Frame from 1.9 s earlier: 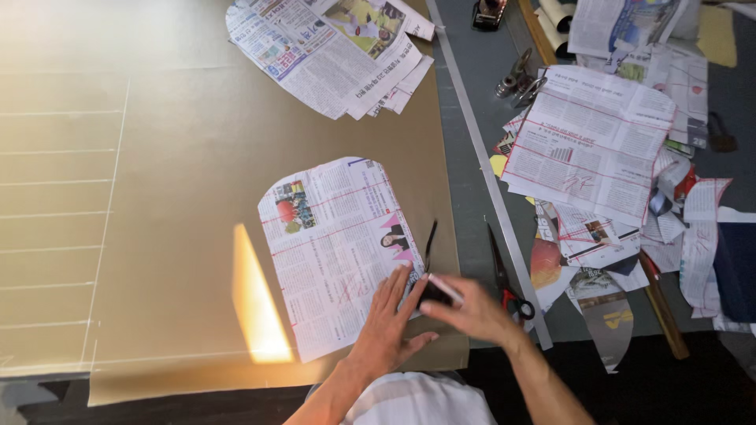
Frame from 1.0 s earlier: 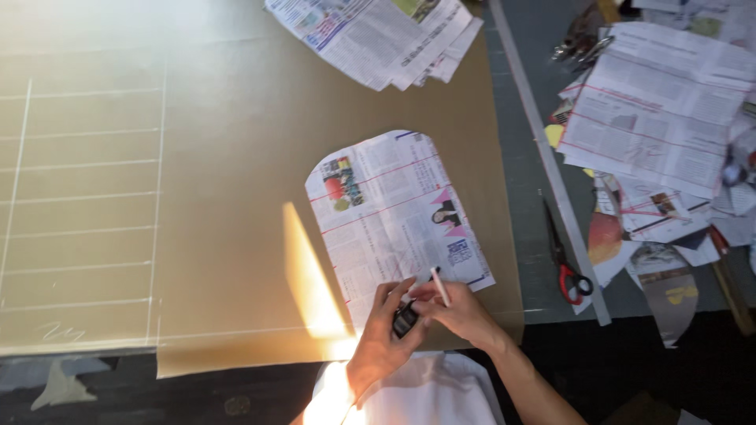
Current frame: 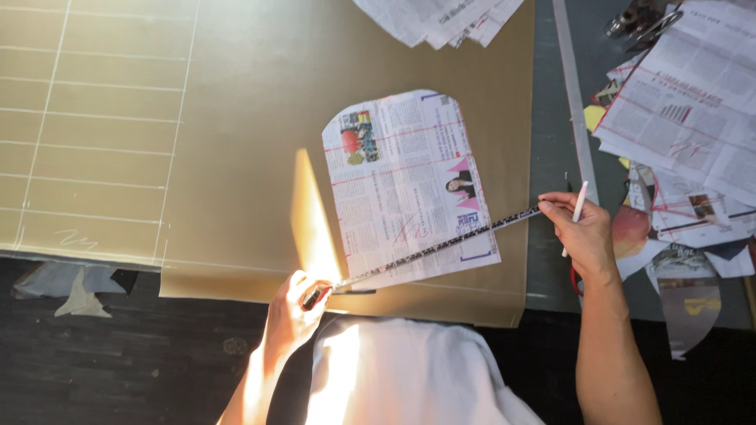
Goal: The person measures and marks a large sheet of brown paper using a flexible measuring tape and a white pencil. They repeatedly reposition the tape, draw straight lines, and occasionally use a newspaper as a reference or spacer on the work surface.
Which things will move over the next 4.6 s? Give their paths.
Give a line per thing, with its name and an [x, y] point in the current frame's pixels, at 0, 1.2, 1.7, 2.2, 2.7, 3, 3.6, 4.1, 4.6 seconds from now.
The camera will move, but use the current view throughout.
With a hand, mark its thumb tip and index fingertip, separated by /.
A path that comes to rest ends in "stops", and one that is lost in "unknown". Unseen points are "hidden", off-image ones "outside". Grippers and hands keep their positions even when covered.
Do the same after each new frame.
black retractable tape measure: [428, 250] [368, 189] stops
white pencil: [575, 216] [553, 295] [464, 276] [456, 270] stops
left hand: [326, 293]/[326, 286] [287, 214]/[278, 213] stops
right hand: [542, 205]/[542, 199] [529, 285]/[542, 272] [454, 260]/[462, 242] [444, 257]/[456, 239] stops

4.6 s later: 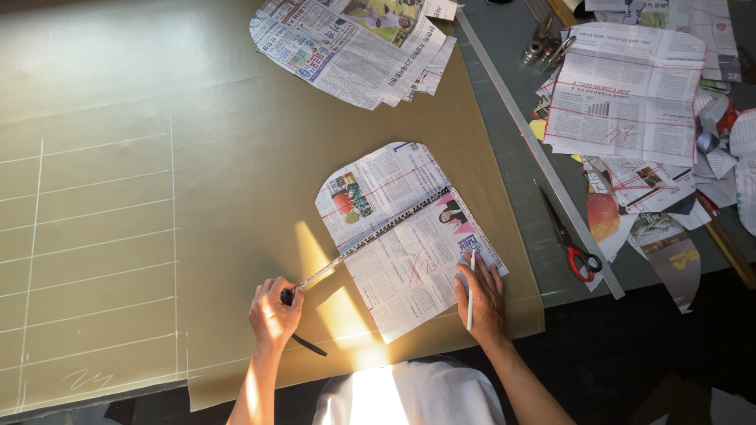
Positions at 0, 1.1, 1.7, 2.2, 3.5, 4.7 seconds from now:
black retractable tape measure: [367, 240] [368, 240] [369, 240] [371, 232] [261, 337] [266, 338]
white pencil: [471, 290] [471, 291] [471, 289] [469, 286] [400, 260] [383, 313]
round-topped newspaper pattern with woman's photo: [408, 237] [408, 237] [408, 237] [401, 228] [260, 210] [260, 210]
left hand: [300, 289]/[291, 292] [301, 289]/[292, 291] [301, 289]/[292, 293] [299, 283]/[293, 284] [187, 399]/[182, 396] [175, 361]/[169, 358]
right hand: [457, 282]/[461, 265] [457, 283]/[461, 266] [457, 280]/[460, 263] [454, 279]/[457, 263] [385, 255]/[380, 240] [363, 314]/[358, 297]

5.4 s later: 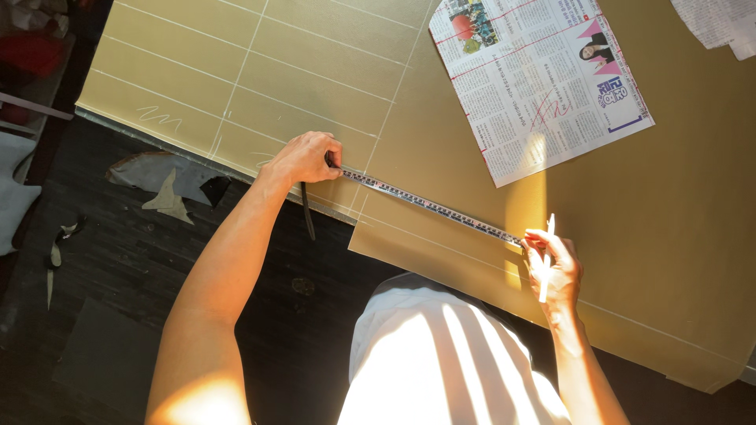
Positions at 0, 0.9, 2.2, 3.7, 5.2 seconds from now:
black retractable tape measure: [425, 203] [420, 204] [408, 205] [402, 214] [390, 233]
white pencil: [547, 257] [581, 305] [571, 300] [558, 300] [511, 87]
left hand: [337, 174]/[333, 167] [339, 180]/[331, 171] [334, 185]/[329, 176] [330, 194]/[324, 186] [322, 204]/[315, 194]
right hand: [524, 245]/[531, 233] [555, 266]/[545, 257] [537, 279]/[538, 269] [533, 277]/[533, 270] [493, 76]/[512, 49]

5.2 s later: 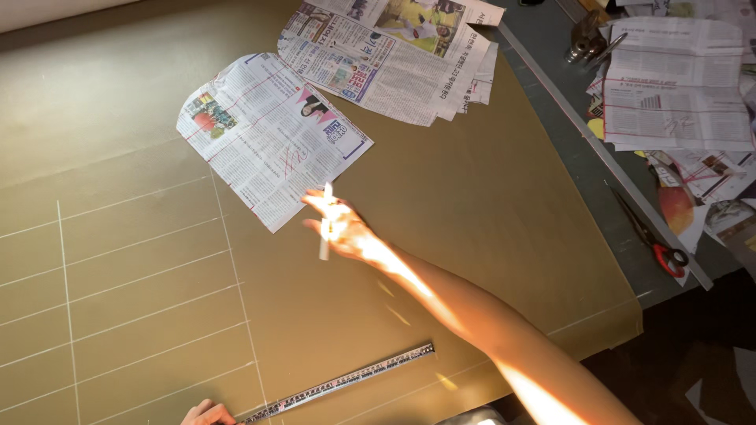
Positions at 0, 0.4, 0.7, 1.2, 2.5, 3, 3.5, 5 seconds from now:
black retractable tape measure: [331, 385] [334, 387] [336, 385] [329, 374] [301, 213] [293, 213] [297, 215] [295, 224]
white pencil: [326, 222] [480, 259] [484, 270] [482, 271] [464, 255] [463, 251] [423, 209] [423, 202]
left hand: [248, 420]/[234, 417] [247, 421]/[237, 420] [251, 416]/[240, 415] [244, 408]/[230, 403] [213, 246]/[206, 239] [202, 247]/[194, 241] [209, 246]/[200, 240] [209, 259]/[199, 253]
right hand: [307, 224]/[306, 199] [462, 251]/[466, 231] [466, 264]/[472, 247] [464, 265]/[467, 250] [444, 247]/[443, 232] [448, 235]/[442, 224] [403, 199]/[396, 197] [396, 202]/[393, 200]

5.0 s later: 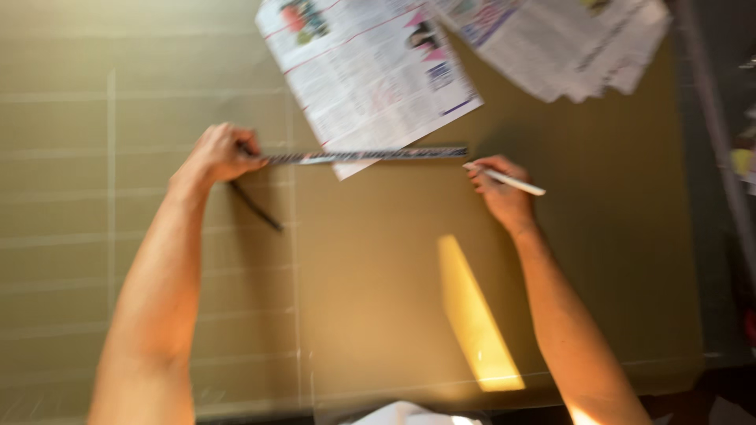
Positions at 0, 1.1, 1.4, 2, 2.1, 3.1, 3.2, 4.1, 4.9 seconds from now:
black retractable tape measure: [357, 156] [339, 333] [346, 344] [351, 351] [351, 353] [532, 333] [532, 329] [525, 328] [524, 332]
white pencil: [506, 179] [521, 328] [501, 348] [494, 352] [493, 356] [663, 348] [660, 341] [651, 341] [654, 348]
left hand: [263, 164]/[253, 155] [241, 339]/[232, 328] [245, 362]/[232, 355] [246, 363]/[234, 358] [244, 365]/[232, 361] [439, 337]/[435, 337] [437, 333]/[433, 333] [435, 336]/[428, 335] [434, 335]/[425, 333]
right hand: [476, 169]/[472, 166] [496, 311]/[494, 294] [471, 345]/[469, 324] [466, 345]/[466, 328] [463, 347]/[464, 331] [634, 328]/[644, 318] [631, 322]/[641, 313] [626, 324]/[631, 313] [629, 331]/[632, 319]

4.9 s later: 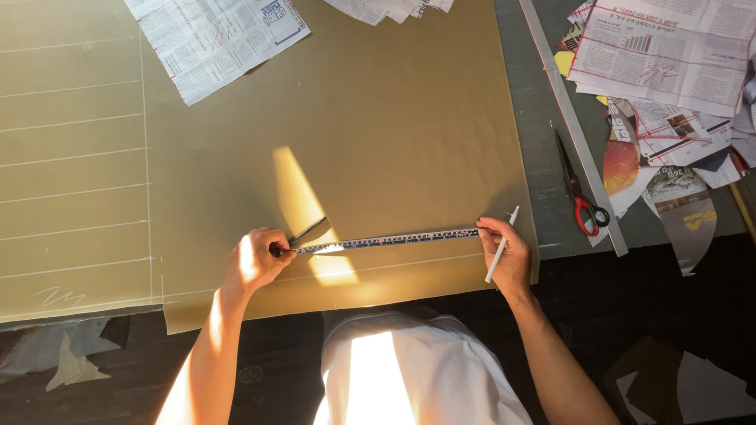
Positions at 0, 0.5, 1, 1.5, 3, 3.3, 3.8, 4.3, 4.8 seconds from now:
black retractable tape measure: [377, 242] [376, 240] [375, 232] [377, 234] [376, 237] [379, 242] [368, 165] [373, 76] [375, 78]
white pencil: [502, 244] [502, 240] [499, 235] [524, 240] [524, 258] [529, 256] [509, 177] [483, 89] [479, 88]
left hand: [292, 252]/[283, 251] [292, 248]/[283, 246] [288, 246]/[278, 240] [292, 247]/[282, 246] [295, 248]/[286, 246] [296, 251]/[285, 248] [280, 183]/[273, 181] [289, 90]/[282, 87] [289, 97]/[282, 93]
right hand: [480, 232]/[482, 220] [479, 229]/[480, 219] [475, 225]/[476, 213] [512, 215]/[503, 203] [492, 243]/[490, 239] [498, 237]/[496, 234] [489, 144]/[483, 142] [474, 63]/[471, 60] [471, 60]/[467, 59]

